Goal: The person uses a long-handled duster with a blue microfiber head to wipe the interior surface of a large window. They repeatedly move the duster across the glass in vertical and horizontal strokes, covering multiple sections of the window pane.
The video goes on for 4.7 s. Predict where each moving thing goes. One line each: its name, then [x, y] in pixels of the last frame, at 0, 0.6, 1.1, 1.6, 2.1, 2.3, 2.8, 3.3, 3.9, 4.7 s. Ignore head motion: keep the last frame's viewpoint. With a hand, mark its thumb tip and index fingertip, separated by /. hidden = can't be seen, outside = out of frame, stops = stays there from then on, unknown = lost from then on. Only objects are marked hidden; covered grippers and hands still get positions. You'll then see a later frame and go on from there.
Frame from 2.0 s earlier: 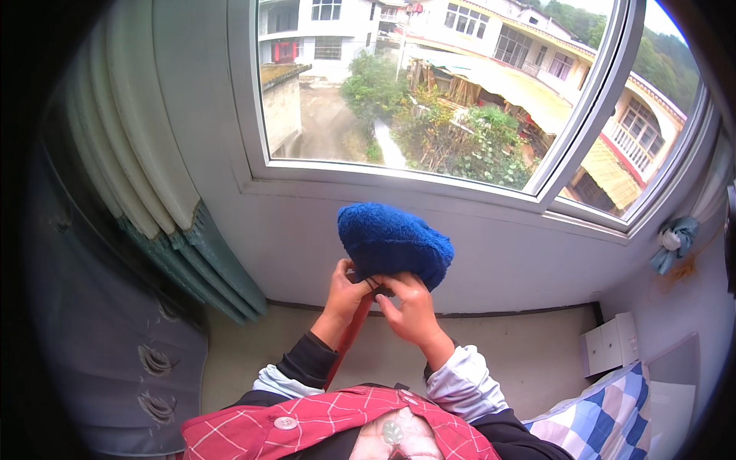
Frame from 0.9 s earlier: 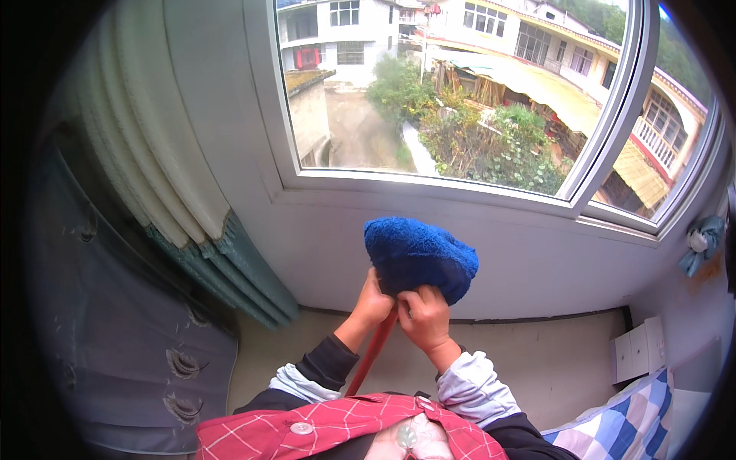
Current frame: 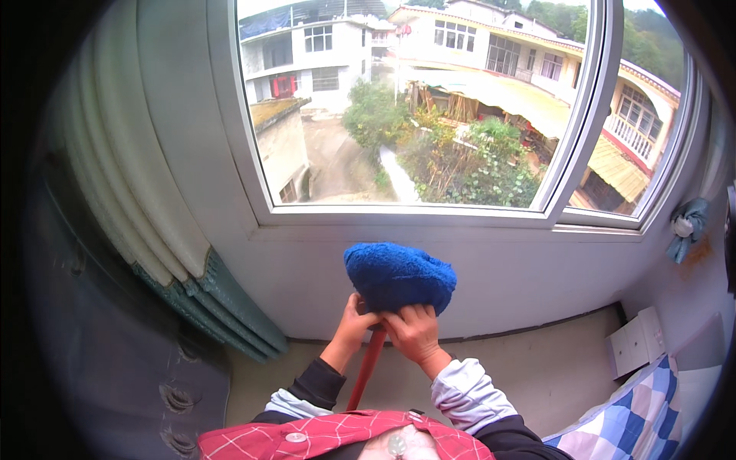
red-handled duster with blue microfiber head: [397, 286] [395, 287] [407, 302] [408, 311] [392, 313] [385, 316] [358, 308] [378, 321] [364, 260] [389, 233]
white-framed sliding window sash: [414, 86] [414, 86] [414, 86] [414, 86] [414, 86] [414, 86] [414, 86] [414, 86] [414, 86] [427, 57]
left hand: [377, 314]/[372, 294] [374, 308]/[374, 291] [388, 325]/[373, 308] [397, 346]/[386, 329] [382, 336]/[380, 327] [376, 335]/[372, 325] [356, 343]/[342, 315] [367, 367]/[361, 329] [384, 356]/[380, 352] [394, 331]/[391, 333]
right hand: [388, 322]/[388, 318] [388, 326]/[387, 324] [387, 333]/[385, 329] [380, 350]/[379, 346] [371, 392]/[361, 387] [374, 391]/[363, 386] [416, 382]/[407, 374] [378, 337]/[373, 320] [520, 222]/[528, 213] [557, 193]/[576, 188]

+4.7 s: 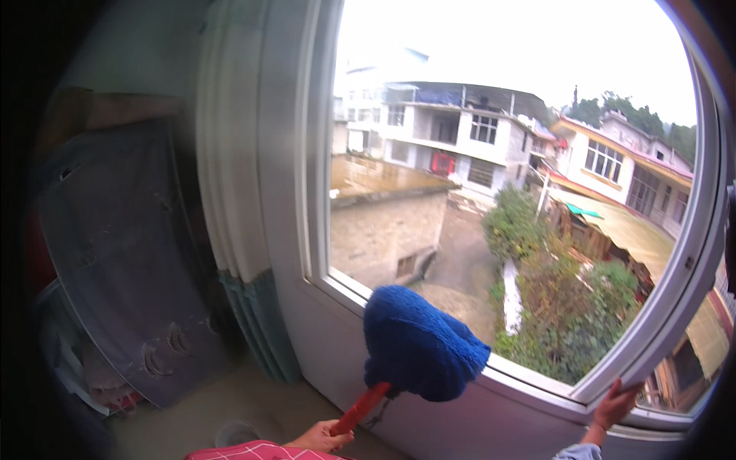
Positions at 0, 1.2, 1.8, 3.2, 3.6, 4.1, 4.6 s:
red-handled duster with blue microfiber head: [414, 354] [359, 291] [375, 163] [401, 148] [370, 168] [375, 174] [387, 158]
white-framed sliding window sash: [506, 178] [612, 239] [639, 159] stops
left hand: [352, 436]/[351, 435] [320, 414]/[326, 414] [324, 290]/[320, 302] [343, 211]/[357, 170] [321, 243]/[327, 226] [436, 95]/[435, 91] [470, 101]/[474, 93]
right hand: [621, 381]/[645, 380] [673, 403]/[683, 403] [594, 426]/[589, 424] [367, 174]/[366, 173] [451, 87]/[455, 93] [450, 99]/[442, 100] [339, 208]/[345, 196]

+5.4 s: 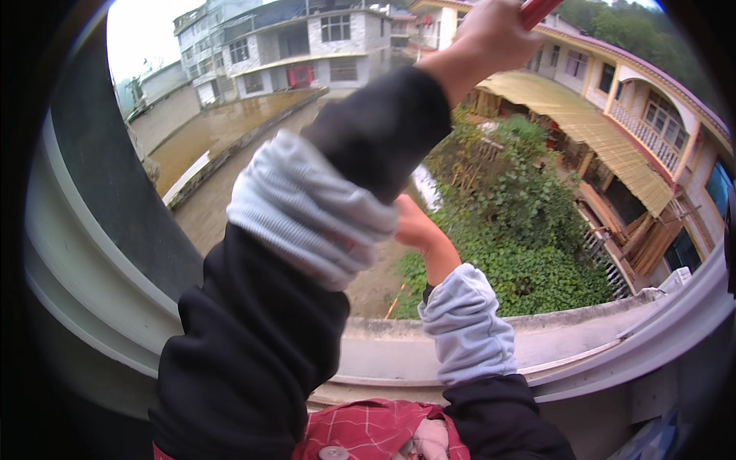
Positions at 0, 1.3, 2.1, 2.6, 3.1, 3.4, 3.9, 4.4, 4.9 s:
left hand: [541, 36]/[521, 27] [416, 237]/[409, 234] [451, 177]/[440, 175] [432, 223]/[422, 221] [421, 252]/[420, 250] [424, 233]/[415, 235] [437, 206]/[428, 206] [403, 256]/[400, 249] [392, 250]/[385, 248]
right hand: [367, 221]/[362, 203] [500, 97]/[496, 115] [559, 36]/[556, 52] [427, 83]/[442, 89] [409, 114]/[417, 125] [451, 83]/[450, 91] outside [485, 121]/[481, 133] [454, 152]/[451, 165]

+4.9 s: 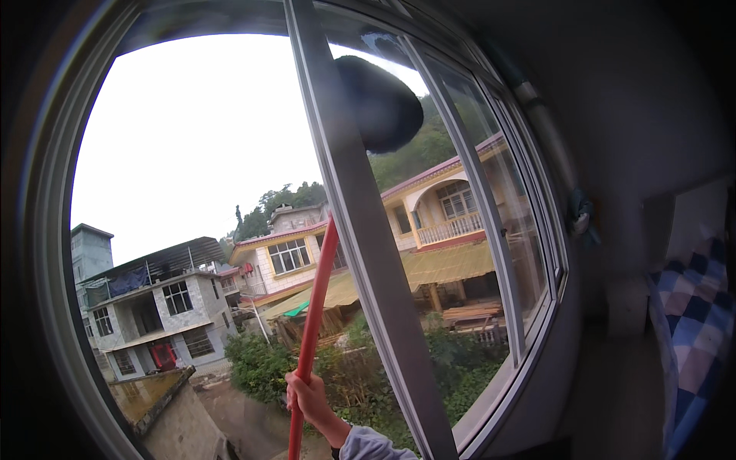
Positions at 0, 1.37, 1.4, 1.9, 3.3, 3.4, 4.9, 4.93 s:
red-handled duster with blue microfiber head: [370, 132] [467, 278] [465, 273] [389, 108] [447, 230] [444, 241] [367, 277] [369, 286]
left hand: outside outside outside [312, 438]/[298, 425] outside outside outside outside
right hand: [288, 375]/[291, 383] [324, 431]/[321, 435] [323, 429]/[321, 434] [314, 292]/[317, 298] [324, 410]/[320, 419] [344, 395]/[338, 400] [286, 433]/[290, 432] [290, 440]/[294, 437]

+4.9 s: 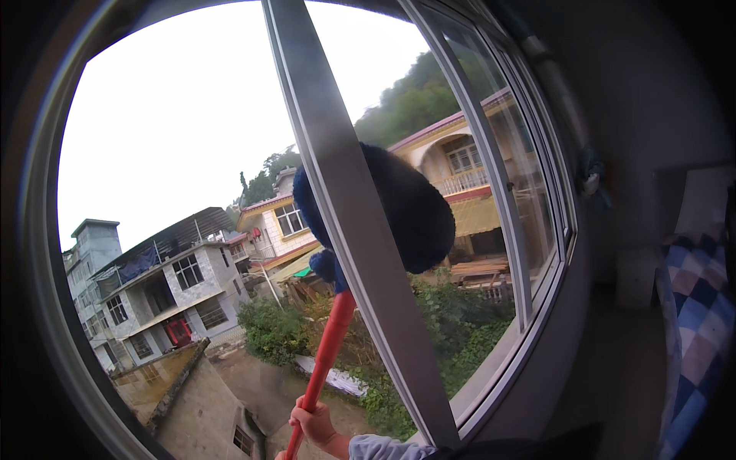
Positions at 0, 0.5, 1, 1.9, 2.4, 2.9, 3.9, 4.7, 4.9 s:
red-handled duster with blue microfiber head: [370, 244] [353, 157] [282, 40] [391, 46] [478, 295] [437, 206] [450, 314] [408, 162] [440, 193]
left hand: [296, 456]/[293, 455] [300, 421]/[295, 419] [263, 285]/[257, 285] [264, 294]/[256, 285] [280, 430]/[276, 430] [309, 434]/[305, 436] [255, 439]/[255, 439] [291, 413]/[289, 409] [253, 404]/[252, 395]
right hand: [293, 409]/[296, 407] [287, 348]/[290, 343] [240, 119]/[259, 109] [282, 193]/[285, 193] [324, 395]/[324, 399] [324, 387]/[326, 390] [363, 366]/[362, 376] [341, 279]/[341, 287] [359, 297]/[358, 305]

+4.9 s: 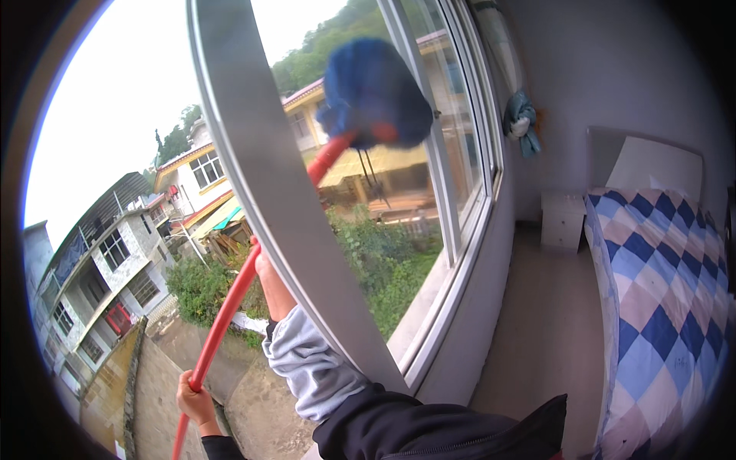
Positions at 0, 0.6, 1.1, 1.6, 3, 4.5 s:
red-handled duster with blue microfiber head: [359, 121] [409, 271] [339, 144] [344, 176] [238, 91] [384, 222]
left hand: [194, 383]/[191, 373] [163, 373]/[163, 368] [211, 403]/[207, 395] [221, 373]/[202, 355] [245, 355]/[242, 363] [246, 368]/[239, 370]
right hand: [273, 241]/[273, 251] [313, 312]/[310, 319] [243, 271]/[245, 278] [250, 281]/[249, 285] [207, 279]/[210, 278] [292, 301]/[284, 314]

